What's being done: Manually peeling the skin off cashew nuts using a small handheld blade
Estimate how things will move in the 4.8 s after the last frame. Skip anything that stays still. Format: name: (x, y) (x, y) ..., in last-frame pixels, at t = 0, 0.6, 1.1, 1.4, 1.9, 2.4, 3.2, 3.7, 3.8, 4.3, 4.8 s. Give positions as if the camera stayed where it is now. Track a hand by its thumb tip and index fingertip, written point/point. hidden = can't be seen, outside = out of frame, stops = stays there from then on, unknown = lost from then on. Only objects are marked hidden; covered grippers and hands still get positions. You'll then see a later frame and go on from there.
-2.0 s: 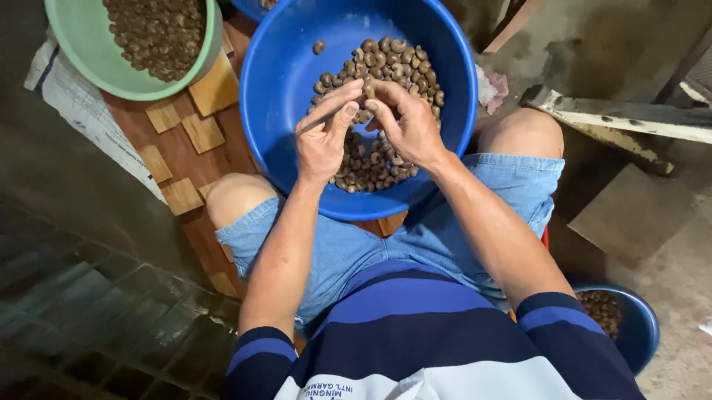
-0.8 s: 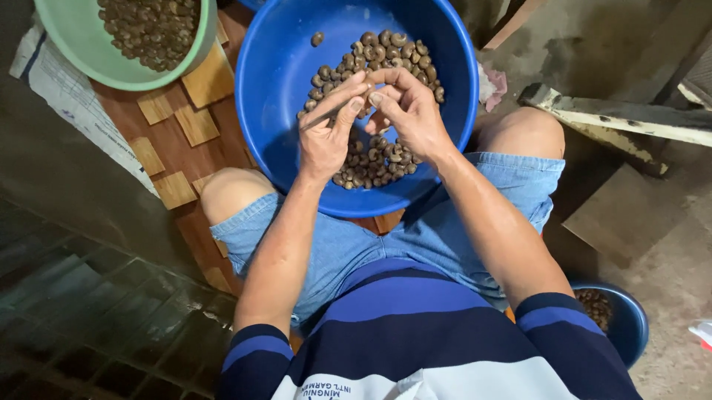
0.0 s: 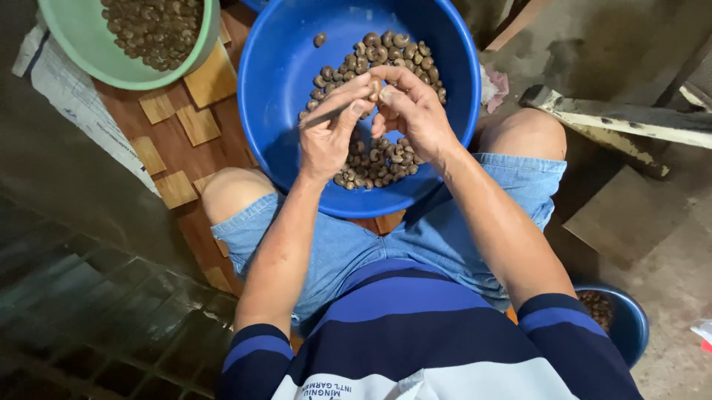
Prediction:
small metal blade: (327, 116) (325, 114) (323, 115) (328, 115) (329, 120) (332, 118) (329, 116) (300, 103) (293, 106) (298, 111) (305, 109)
brown cashew nut: (378, 91) (372, 92) (371, 88) (372, 85) (373, 88) (372, 88) (369, 86) (414, 66) (459, 54) hidden hidden
left hand: (357, 103)/(366, 88) (358, 102)/(364, 87) (356, 100)/(363, 84) (359, 99)/(364, 88) (360, 103)/(368, 90) (359, 99)/(364, 92) (355, 103)/(363, 87) (324, 94)/(334, 76) (316, 101)/(323, 81) (321, 106)/(331, 87) (329, 109)/(326, 83)
right hand: (380, 93)/(369, 77) (382, 93)/(370, 80) (377, 98)/(360, 83) (380, 95)/(362, 82) (381, 94)/(360, 85) (379, 94)/(365, 89) (378, 93)/(363, 85) (412, 79)/(405, 65) (462, 69)/(460, 53) (595, 168)/(608, 160) (564, 185)/(561, 199)

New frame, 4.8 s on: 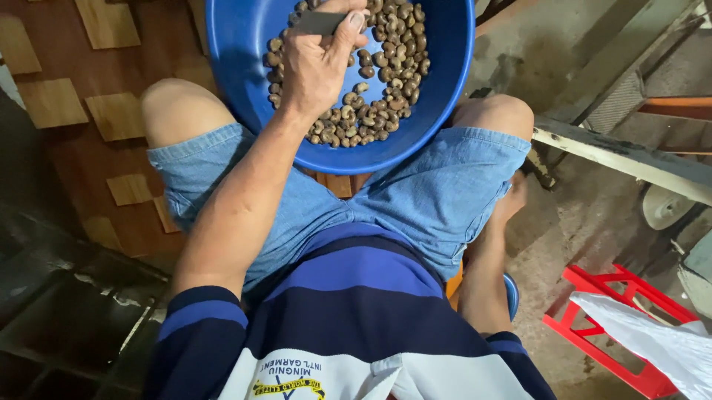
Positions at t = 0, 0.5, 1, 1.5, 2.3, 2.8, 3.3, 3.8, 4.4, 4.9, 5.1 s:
small metal blade: (326, 22) (330, 24) (330, 24) (370, 67) (361, 60) stops
brown cashew nut: hidden hidden hidden (418, 78) (399, 68) (398, 70) (397, 70) (398, 68) stops
left hand: (355, 30)/outside (359, 30)/(366, 0) (354, 28)/(362, 20) (403, 74)/(414, 69) (392, 64)/(403, 53) stops
right hand: (508, 176)/(504, 188) (390, 74)/(389, 56) (354, 87)/(359, 54) (412, 85)/(424, 73) (391, 72)/(404, 61) (389, 74)/(403, 66) (385, 77)/(397, 65) (389, 71)/(400, 63) (389, 72)/(398, 64) (393, 70)/(401, 62) (392, 72)/(403, 66)

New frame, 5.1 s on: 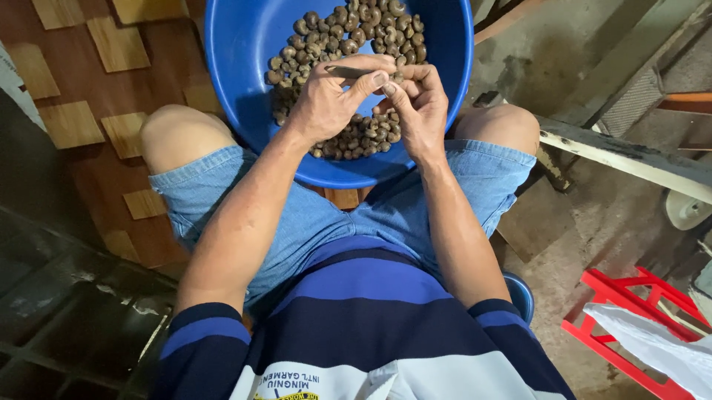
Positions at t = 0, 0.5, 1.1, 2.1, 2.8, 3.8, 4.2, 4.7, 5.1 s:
right hand: (387, 85)/(399, 78) (389, 83)/(399, 74) (399, 79)/(399, 71) (390, 85)/(393, 69) (381, 88)/(380, 72) (383, 86)/(381, 68) (384, 86)/(383, 70) (386, 87)/(386, 71) (391, 89)/(390, 72)

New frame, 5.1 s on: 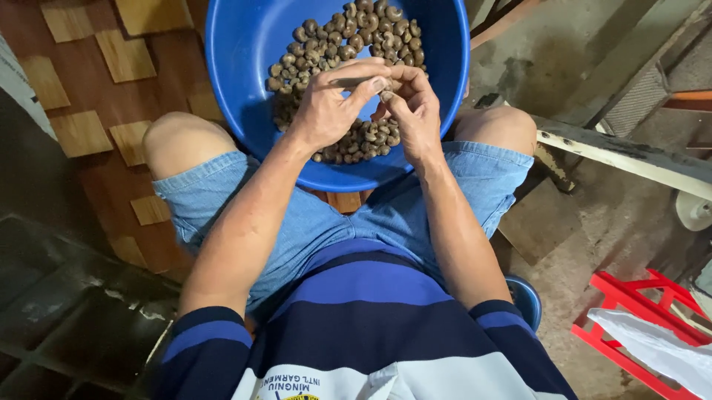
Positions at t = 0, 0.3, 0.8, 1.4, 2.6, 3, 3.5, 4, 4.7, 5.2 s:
small metal blade: (353, 83) (349, 85) (343, 73) (348, 78) (347, 81) (341, 74) (316, 72) (314, 73) (276, 67) (257, 71)
brown cashew nut: (387, 92) (388, 90) (387, 78) (392, 80) (384, 86) (380, 84) (467, 81) hidden hidden hidden
left hand: (379, 84)/(391, 73) (378, 86)/(389, 75) (373, 76)/(383, 63) (378, 81)/(387, 72) (378, 85)/(385, 76) (371, 74)/(380, 64) (345, 77)/(351, 59) (343, 67)/(355, 59) (301, 56)/(314, 60) (270, 64)/(302, 51)
right hand: (385, 93)/(385, 76) (384, 89)/(388, 79) (387, 88)/(394, 77) (386, 87)/(399, 76) (373, 92)/(385, 70) (374, 97)/(384, 82) (452, 90)/(465, 78) (512, 189)/(516, 183) (521, 189)/(524, 183) (556, 198)/(561, 186)

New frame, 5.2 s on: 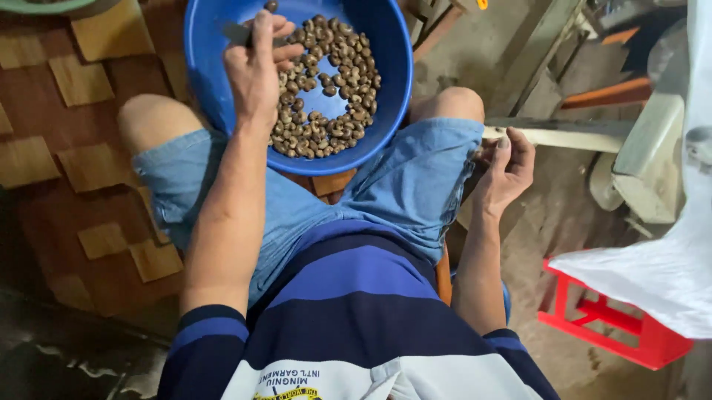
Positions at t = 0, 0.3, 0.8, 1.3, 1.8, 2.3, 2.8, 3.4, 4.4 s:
small metal blade: (247, 36) (253, 32) (256, 38) (262, 42) (280, 36) (288, 53) (318, 85) (317, 86) (327, 78)
brown cashew nut: hidden hidden hidden hidden hidden (324, 59) (354, 86) (352, 86) (366, 72)
left hand: (262, 23)/(285, 23) (266, 19)/(293, 23) (275, 24)/(295, 28) (282, 45)/(292, 29) (291, 23)/(311, 35) (313, 48)/(314, 43) (345, 83)/(349, 78) (342, 80)/(345, 75) (356, 73)/(362, 62)
right hand: (508, 141)/(509, 132) (488, 139)/(487, 129) (459, 133)/(457, 123) (377, 90)/(374, 84) (322, 87)/(320, 65) (325, 62)/(325, 60) (349, 90)/(352, 84) (347, 93)/(350, 86) (366, 81)/(362, 69)

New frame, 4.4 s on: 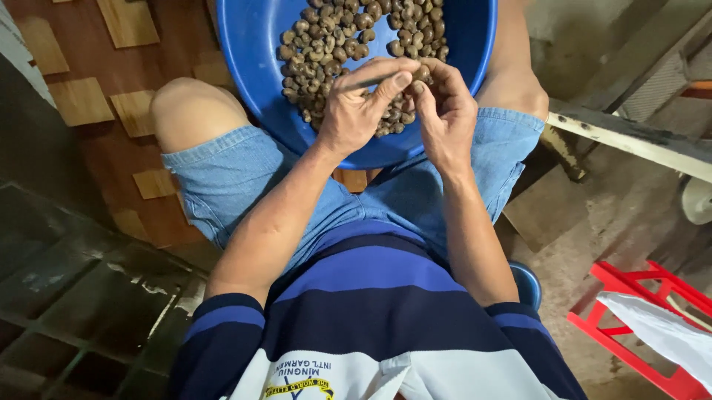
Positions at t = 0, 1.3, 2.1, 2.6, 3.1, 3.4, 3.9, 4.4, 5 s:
left hand: (405, 80)/(417, 64) (406, 86)/(418, 67) (402, 79)/(416, 63) (405, 81)/(418, 66) (410, 88)/(423, 74) (412, 90)/(426, 75) (407, 83)/(421, 67) (410, 84)/(423, 68) (411, 90)/(428, 74)
right hand: (418, 83)/(417, 66) (417, 81)/(426, 65) (427, 84)/(431, 57) (422, 83)/(426, 62) (418, 90)/(432, 68) (420, 89)/(434, 70) (421, 90)/(433, 70) (430, 85)/(436, 66) (425, 90)/(438, 66)

